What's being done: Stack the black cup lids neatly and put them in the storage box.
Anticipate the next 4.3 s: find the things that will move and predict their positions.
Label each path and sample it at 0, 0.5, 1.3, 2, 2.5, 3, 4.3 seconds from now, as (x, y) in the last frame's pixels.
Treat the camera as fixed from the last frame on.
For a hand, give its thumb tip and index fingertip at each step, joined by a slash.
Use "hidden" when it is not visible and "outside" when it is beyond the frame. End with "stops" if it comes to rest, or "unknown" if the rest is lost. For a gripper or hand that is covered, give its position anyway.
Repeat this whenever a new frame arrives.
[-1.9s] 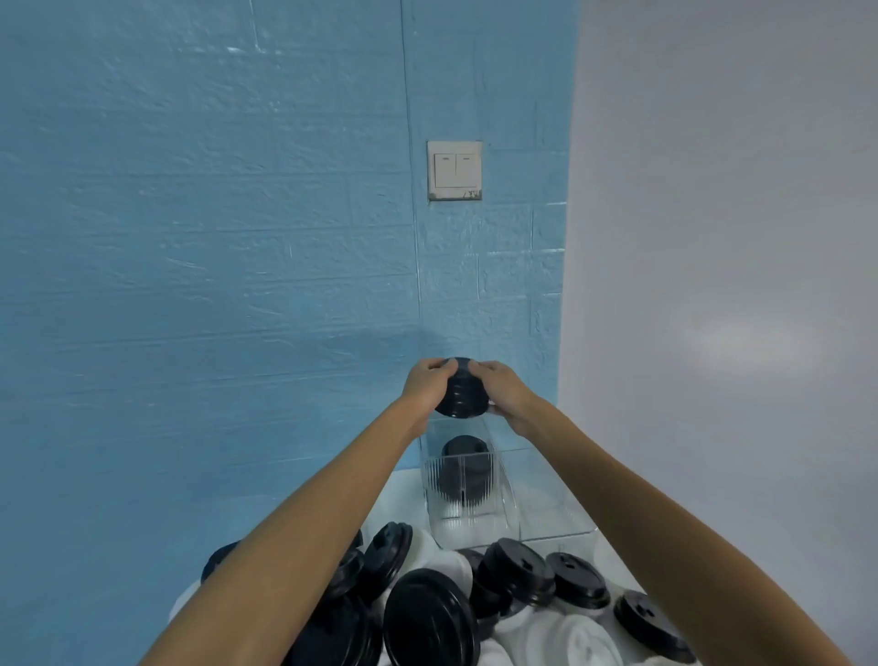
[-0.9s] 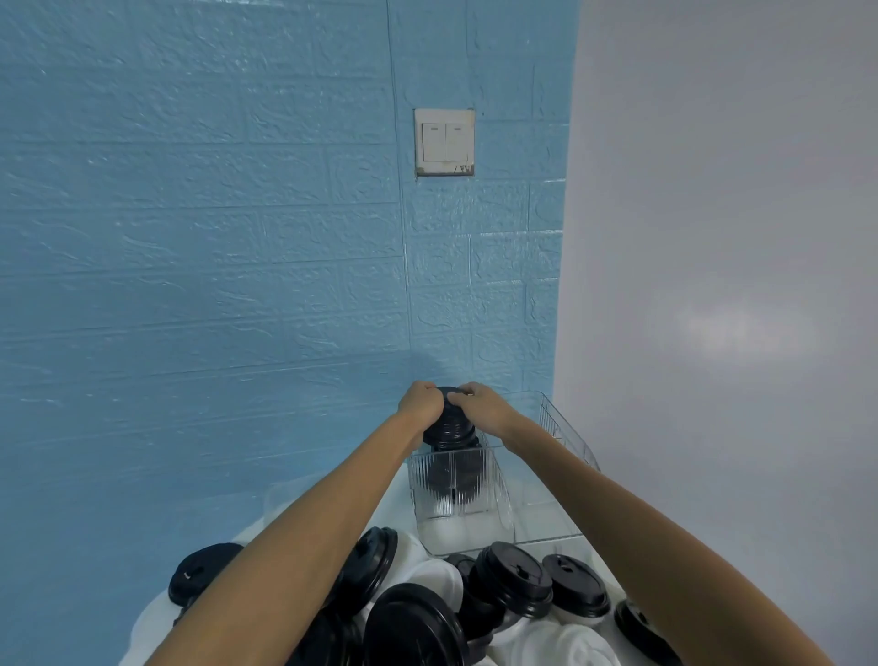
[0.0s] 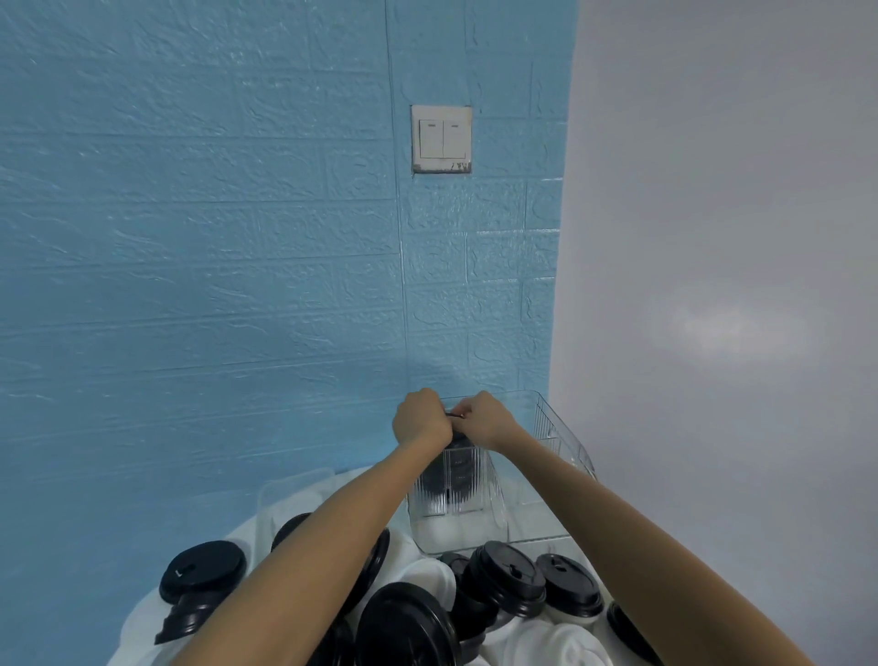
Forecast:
left hand: (433, 419)/(437, 415) (429, 399)/(435, 398) (372, 416)/(373, 399) outside outside outside outside
right hand: (446, 422)/(458, 431) (451, 396)/(448, 401) (429, 429)/(420, 411) outside outside outside outside

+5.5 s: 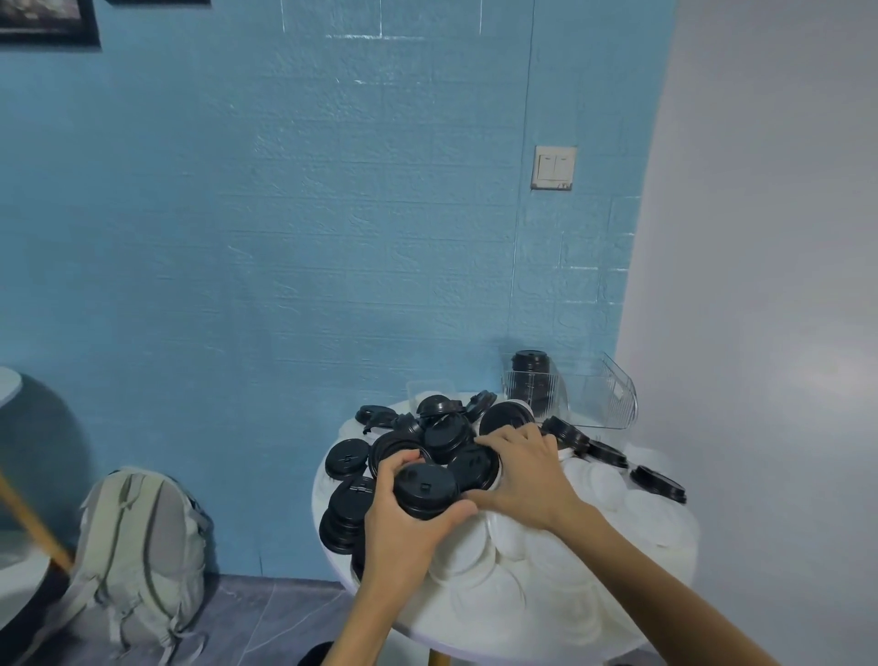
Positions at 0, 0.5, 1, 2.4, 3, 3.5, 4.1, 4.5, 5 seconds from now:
tall stack of black lids: (425, 490) (429, 481) (443, 483) (466, 462) (460, 459) (460, 463) (460, 458) (459, 457) (472, 454)
black cup lid: (473, 467) (455, 447) (445, 476) hidden hidden hidden hidden hidden hidden
black cup lid: (505, 419) (505, 419) (505, 419) (468, 454) hidden hidden hidden hidden hidden
black cup lid: hidden hidden hidden (533, 434) (521, 433) (524, 406) (463, 447) (460, 447) hidden
left hand: (476, 513)/(424, 455) (481, 500)/(423, 438) (479, 508)/(451, 457) (508, 499)/(462, 414) (502, 481)/(459, 435) (504, 486)/(460, 439) (518, 484)/(452, 413) (498, 477)/(454, 424) (510, 479)/(467, 425)
right hand: (459, 496)/(471, 438) (451, 475)/(467, 428) (444, 507)/(444, 455) (459, 485)/(462, 436) (521, 438)/(523, 403) (533, 419)/(534, 412) (473, 435)/(466, 431) (471, 435)/(460, 429) (635, 449)/(668, 454)

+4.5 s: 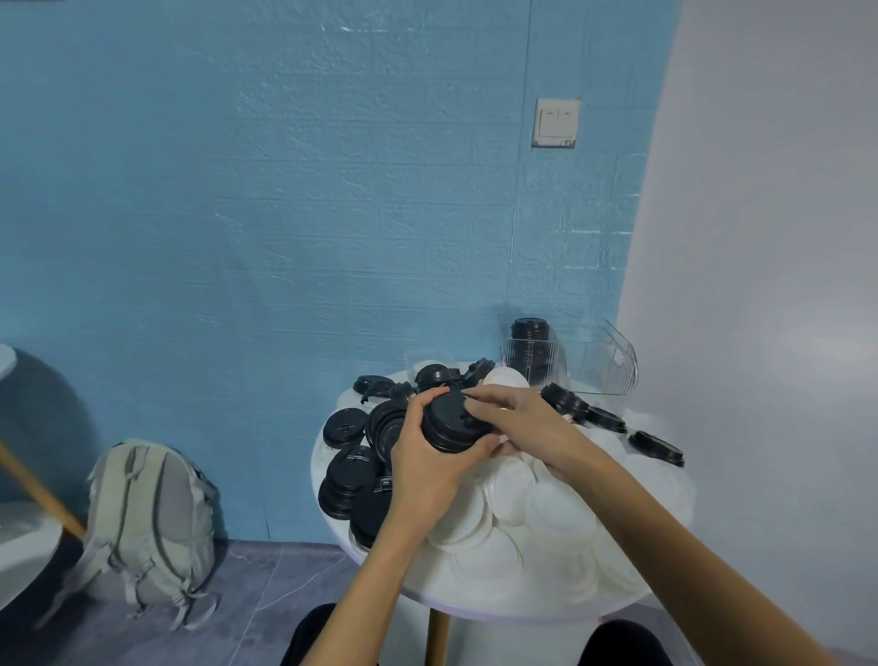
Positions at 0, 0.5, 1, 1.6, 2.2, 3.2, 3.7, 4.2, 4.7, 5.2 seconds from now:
tall stack of black lids: (456, 423) (469, 420) (471, 420) (476, 421) (473, 414) (420, 414) (416, 417) (421, 422) (343, 428) (345, 435)
black cup lid: (656, 448) (656, 448) (660, 430) (497, 404) (484, 401) hidden hidden hidden hidden hidden
left hand: (496, 443)/(451, 390) (508, 444)/(464, 391) (512, 444)/(466, 390) (521, 448)/(475, 391) (531, 443)/(461, 368) (465, 443)/(414, 385) (470, 445)/(399, 378) (463, 447)/(416, 388) (388, 447)/(344, 400) (390, 457)/(346, 408)
right hand: (468, 401)/(457, 396) (635, 413)/(668, 418) (642, 416)/(675, 412) (477, 425)/(476, 382) (474, 406)/(474, 378) (406, 415)/(423, 370) (408, 422)/(424, 375) (404, 428)/(424, 383) (384, 501)/(394, 444) (377, 549)/(383, 470)

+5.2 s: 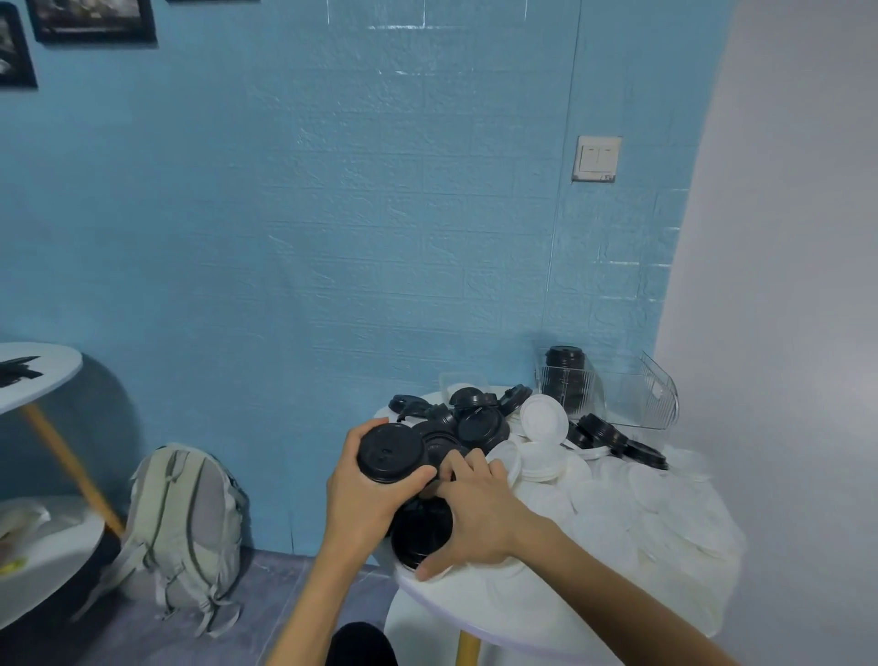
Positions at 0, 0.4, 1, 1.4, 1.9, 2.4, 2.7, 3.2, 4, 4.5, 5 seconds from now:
tall stack of black lids: (391, 453) (386, 454) (379, 459) (382, 455) (400, 465) (391, 467) (365, 456) (383, 466) (387, 468) (368, 463) (377, 466)
black cup lid: (421, 530) (407, 535) (402, 554) (432, 479) (387, 478) (377, 469) hidden hidden hidden hidden hidden
black cup lid: hidden hidden hidden (446, 500) (446, 500) (446, 500) (443, 477) (455, 444) (391, 455) hidden hidden
left hand: (433, 478)/(394, 427) (427, 476)/(386, 426) (422, 477)/(380, 431) (424, 476)/(383, 428) (450, 492)/(392, 413) (432, 486)/(389, 437) (408, 474)/(359, 429) (423, 486)/(376, 437) (423, 489)/(384, 434) (404, 478)/(360, 433) (413, 486)/(374, 436)
right hand: (417, 568)/(422, 490) (413, 564)/(421, 488) (412, 589)/(419, 502) (446, 504)/(448, 438) (396, 488)/(407, 432) (402, 459)/(399, 432) (431, 521)/(439, 446) (439, 476)/(452, 412) (378, 493)/(382, 438) (415, 478)/(437, 430) (416, 428)/(427, 401)

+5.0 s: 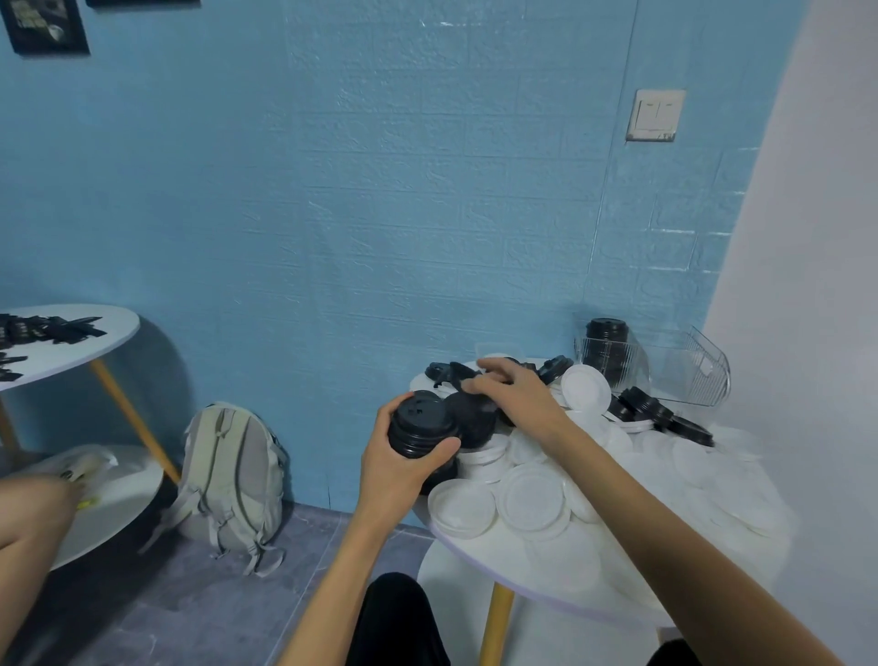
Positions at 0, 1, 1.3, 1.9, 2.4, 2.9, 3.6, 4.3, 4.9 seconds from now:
tall stack of black lids: (421, 426) (428, 419) (425, 417) (397, 423) (350, 425) (347, 428) (383, 427) (370, 423) (329, 428)
black cup lid: (472, 415) (442, 398) (430, 404) hidden hidden hidden hidden hidden hidden
black cup lid: (440, 472) (440, 472) (440, 472) (440, 472) (417, 461) (416, 436) (390, 406) (368, 404) hidden
left hand: (456, 446)/(418, 397) (463, 438)/(427, 386) (459, 437)/(416, 380) (428, 431)/(391, 399) (379, 424)/(337, 396) (378, 426)/(335, 399) (417, 441)/(374, 390) (401, 431)/(359, 394) (359, 429)/(316, 398)
right hand: (461, 390)/(469, 366) (432, 412)/(453, 389) (422, 422)/(424, 387) (419, 397)/(415, 386) (405, 486)/(423, 435) (399, 462)/(419, 414) (368, 425)/(374, 385) (372, 391)/(379, 382) (406, 492)/(411, 439)

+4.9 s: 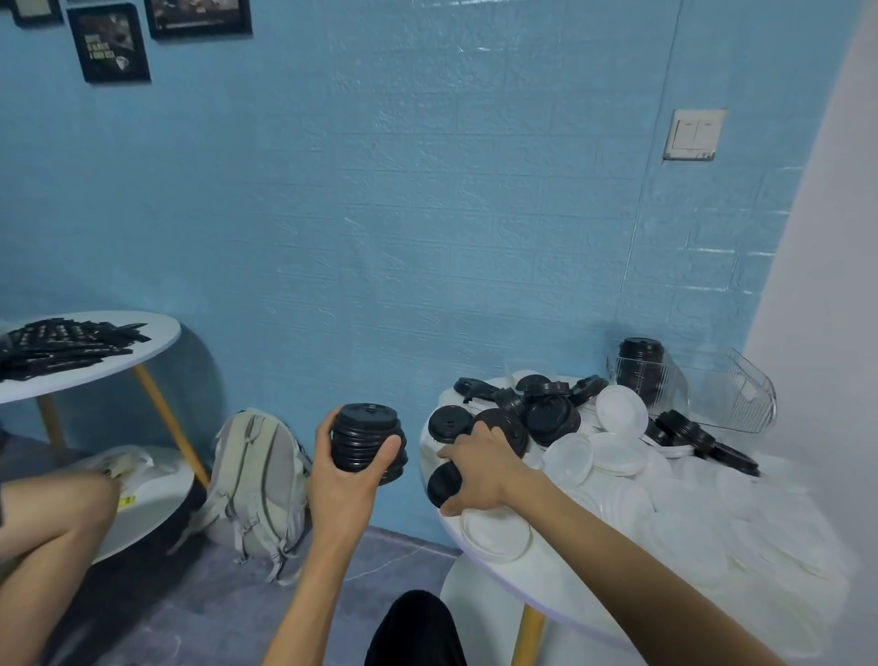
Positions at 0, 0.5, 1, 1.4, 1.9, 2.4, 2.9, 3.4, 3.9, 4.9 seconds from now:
tall stack of black lids: (366, 441) (391, 439) (497, 416) (605, 353) (678, 329) (694, 266) (659, 307) (644, 328) (644, 332) (634, 343)
black cup lid: (446, 483) (462, 388) (512, 392) hidden hidden hidden hidden hidden hidden hidden
left hand: (395, 443)/(354, 410) (422, 442)/(382, 405) (525, 427)/(490, 382) (639, 360)/(587, 302) (675, 280)/(682, 311) (684, 232)/(697, 248) (647, 281)/(657, 294) (632, 304)/(646, 314) (627, 304)/(641, 307) (617, 317)/(627, 323)
right hand: (439, 508)/(442, 455) (448, 408)/(460, 360) (491, 396)/(486, 373) (615, 324)/(599, 323) (684, 291)/(680, 291) (712, 235)/(704, 232) (670, 283)/(665, 282) (655, 303)/(649, 302) (652, 307)/(645, 308) (644, 324)/(639, 322)

